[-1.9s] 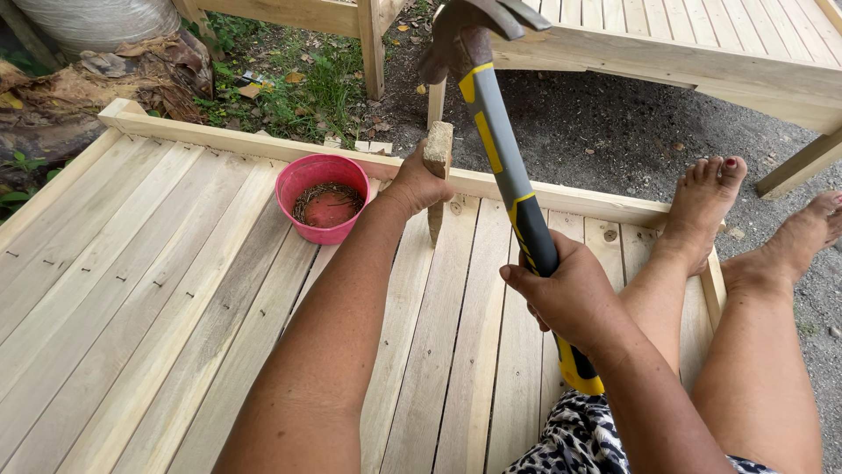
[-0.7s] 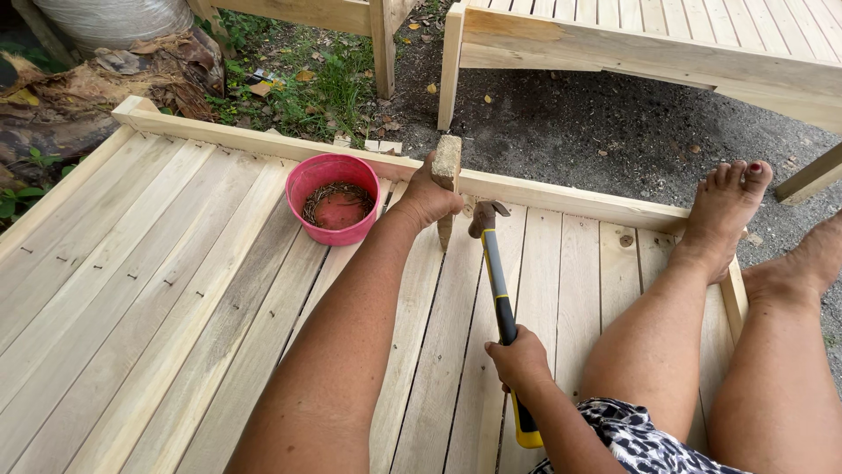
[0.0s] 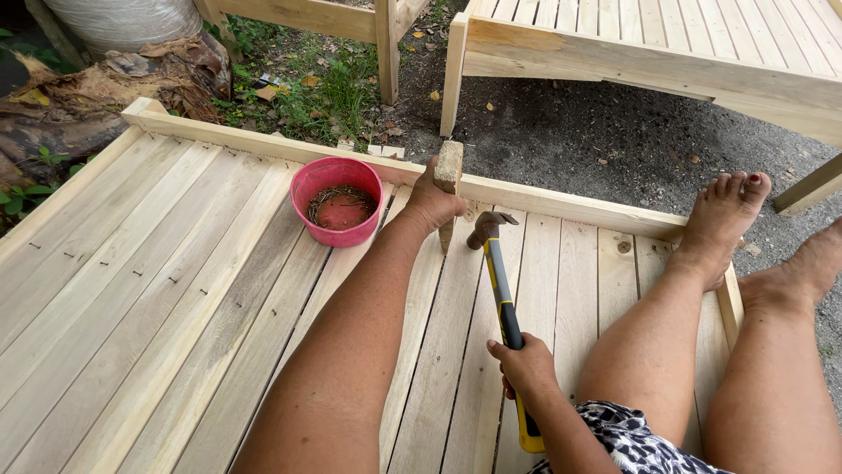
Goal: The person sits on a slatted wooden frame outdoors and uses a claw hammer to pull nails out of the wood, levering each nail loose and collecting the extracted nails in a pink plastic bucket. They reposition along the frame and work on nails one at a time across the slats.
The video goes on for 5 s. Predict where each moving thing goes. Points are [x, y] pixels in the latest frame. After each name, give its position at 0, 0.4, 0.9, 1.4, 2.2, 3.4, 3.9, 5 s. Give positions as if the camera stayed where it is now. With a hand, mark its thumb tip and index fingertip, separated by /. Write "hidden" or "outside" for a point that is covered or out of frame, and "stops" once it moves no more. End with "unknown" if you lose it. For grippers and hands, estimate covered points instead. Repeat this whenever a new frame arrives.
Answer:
claw hammer with yellow and black handle: [505, 309] [527, 220] [533, 218] [529, 281] [520, 266] [516, 259] [520, 265] [497, 287]
pointed wooden block: [447, 187] [447, 185] [450, 188] [453, 188] [454, 188] [453, 191] [452, 193] [425, 210]
left hand: [461, 210]/[448, 159] [460, 206]/[446, 155] [463, 208]/[437, 158] [465, 211]/[455, 163] [464, 212]/[450, 160] [465, 215]/[448, 164] [463, 216]/[454, 168] [440, 231]/[427, 198]
right hand: [487, 344]/[500, 353] [496, 289]/[514, 297] [515, 279]/[533, 286] [510, 320]/[524, 325] [510, 303]/[523, 307] [502, 296]/[517, 300] [505, 304]/[520, 307] [487, 324]/[501, 323]

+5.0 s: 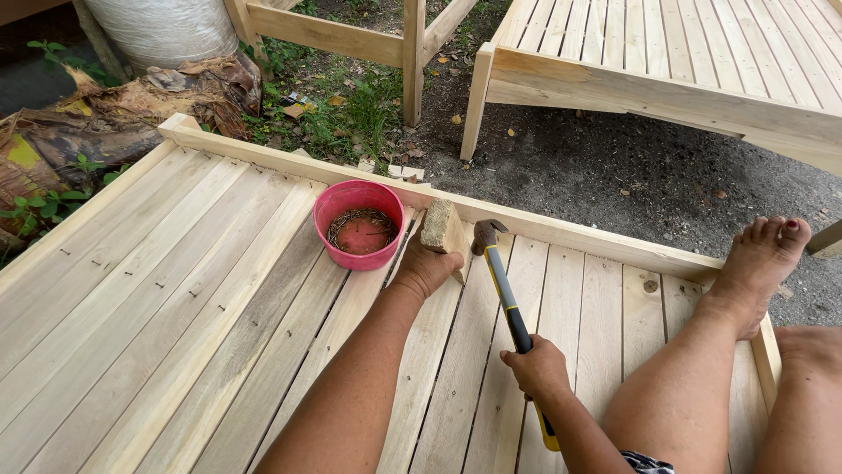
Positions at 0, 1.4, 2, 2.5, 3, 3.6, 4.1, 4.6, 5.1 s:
claw hammer with yellow and black handle: [513, 316] [522, 257] [509, 262] [504, 296] [511, 269] [510, 272] [518, 236] [514, 274] [510, 284]
right hand: [502, 354]/[516, 355] [508, 305]/[520, 307] [501, 307]/[514, 297] [497, 332]/[511, 331] [502, 311]/[515, 308] [504, 315]/[515, 312] [500, 290]/[515, 292] [504, 318]/[518, 318] [499, 323]/[511, 323]

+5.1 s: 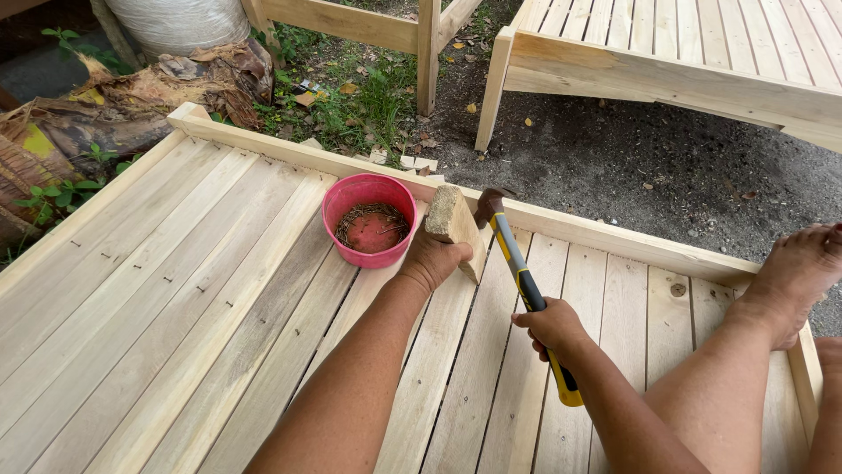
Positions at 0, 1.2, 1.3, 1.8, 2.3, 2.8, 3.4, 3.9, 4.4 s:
claw hammer with yellow and black handle: [525, 282] [504, 329] [511, 337] [517, 334] [515, 337] [515, 339] [516, 340] [513, 343] [510, 303]
pointed wooden block: [454, 224] [496, 260] [517, 270] [445, 237] [417, 262] [437, 259] [422, 242] [434, 220] [434, 204]
left hand: [468, 253]/[458, 229] [501, 281]/[496, 234] [512, 285]/[515, 238] [453, 265]/[455, 204] [431, 289]/[429, 226] [445, 294]/[434, 219] [434, 268]/[427, 209] [449, 242]/[438, 194] [446, 229]/[438, 187]
right hand: [513, 323]/[525, 322] [479, 346]/[494, 356] [481, 347]/[495, 359] [493, 343]/[507, 359] [488, 359]/[504, 368] [490, 372]/[505, 375] [494, 380]/[510, 383] [492, 385]/[508, 388] [490, 346]/[507, 342]

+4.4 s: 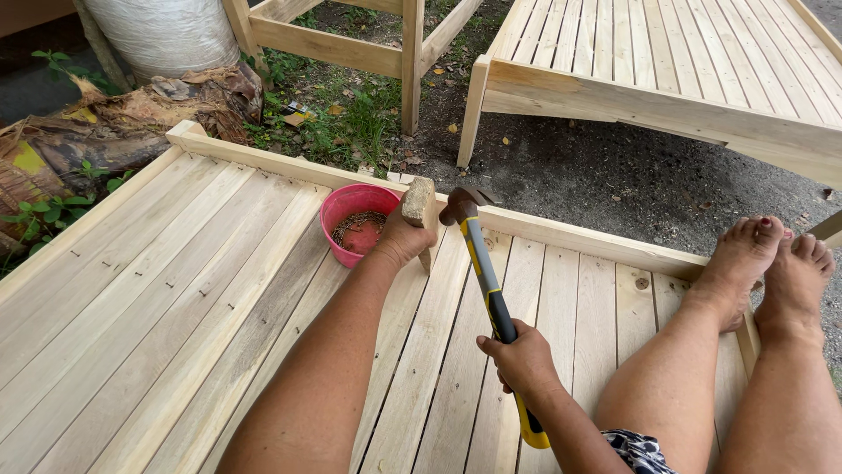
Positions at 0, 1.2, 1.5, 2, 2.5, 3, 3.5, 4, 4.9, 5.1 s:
claw hammer with yellow and black handle: [495, 303] [482, 278] [480, 269] [477, 277] [484, 266] [506, 286] [491, 330] [487, 300] [481, 231] [478, 276]
left hand: [433, 238]/[425, 199] [430, 237]/[425, 212] [428, 240]/[427, 216] [425, 242]/[423, 220] [424, 242]/[419, 219] [428, 244]/[422, 219] [427, 246]/[422, 223] [431, 246]/[423, 222] [428, 251]/[420, 229] [429, 251]/[422, 229]
right hand: [477, 343]/[493, 339] [471, 330]/[487, 327] [471, 326]/[485, 326] [464, 336]/[484, 341] [470, 326]/[488, 327] [483, 333]/[498, 335] [483, 367]/[501, 393] [488, 354]/[504, 356] [479, 293]/[493, 289] [485, 321]/[497, 316]

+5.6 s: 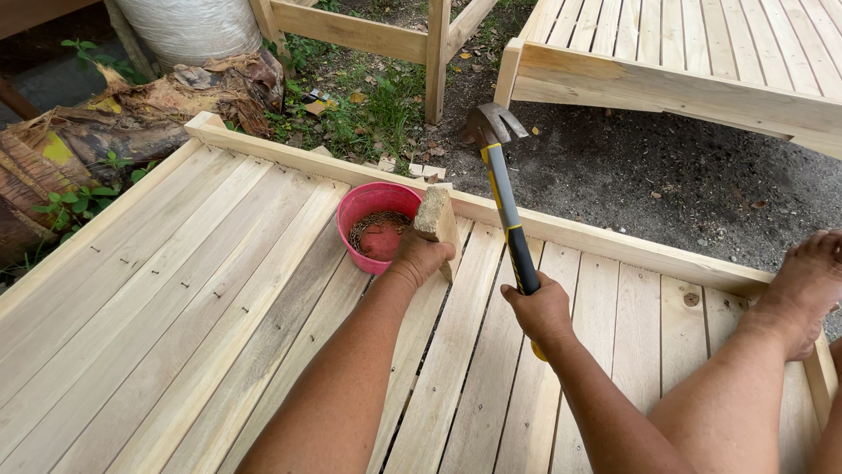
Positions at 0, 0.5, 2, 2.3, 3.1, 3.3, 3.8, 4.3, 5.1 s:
claw hammer with yellow and black handle: [513, 230] [515, 261] [508, 344] [510, 340] [508, 343] stops
pointed wooden block: [438, 224] [437, 226] [460, 297] [415, 287] [336, 336] [320, 336] [318, 337] [316, 346] [316, 346]
pink plastic bucket of nails: [378, 226] [378, 226] [378, 226] [378, 226] [378, 226] [378, 226] [378, 226] [383, 227] [285, 229]
left hand: [450, 251]/[444, 232] [449, 252]/[446, 234] [476, 305]/[467, 259] [430, 294]/[422, 254] [376, 352]/[395, 319] [359, 361]/[375, 332] [349, 380]/[367, 335] [377, 297]/[378, 282] [327, 297]/[300, 254]
right hand: [503, 296]/[517, 297] [510, 322]/[527, 322] [492, 395]/[508, 414] [496, 390]/[511, 406] [490, 398]/[505, 410] [487, 399]/[503, 411] stops

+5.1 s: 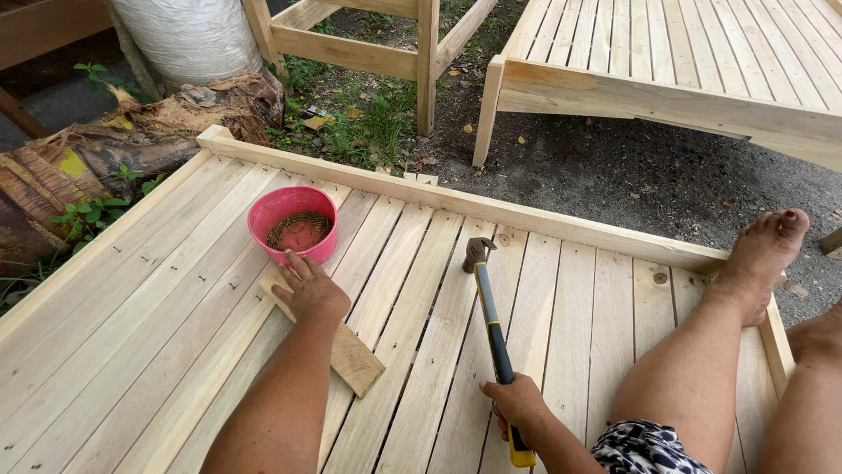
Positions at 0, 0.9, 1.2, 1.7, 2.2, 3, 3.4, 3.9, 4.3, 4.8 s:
claw hammer with yellow and black handle: [495, 333] [431, 296] [442, 304] [444, 306] [444, 308] [437, 294] [443, 290] [403, 266] [384, 259] [371, 264]
pointed wooden block: [324, 332] [324, 332] [324, 332] [324, 332] [324, 332] [309, 360] [286, 378] [285, 381] [281, 373] [280, 360]
left hand: [330, 295]/[304, 255] [371, 323]/[344, 294] [361, 319]/[343, 298] [354, 324]/[344, 300] [355, 323]/[348, 301] [342, 346]/[324, 307] [314, 360]/[289, 324] [317, 371]/[277, 341] [307, 364]/[272, 335] [318, 363]/[280, 334]
right hand: [480, 388]/[495, 394] [426, 349]/[443, 355] [441, 358]/[457, 361] [444, 362]/[459, 362] [440, 366]/[458, 364] [426, 340]/[443, 345] [431, 328]/[443, 336] [381, 277]/[385, 287] [346, 256]/[344, 262] [323, 261]/[320, 267]

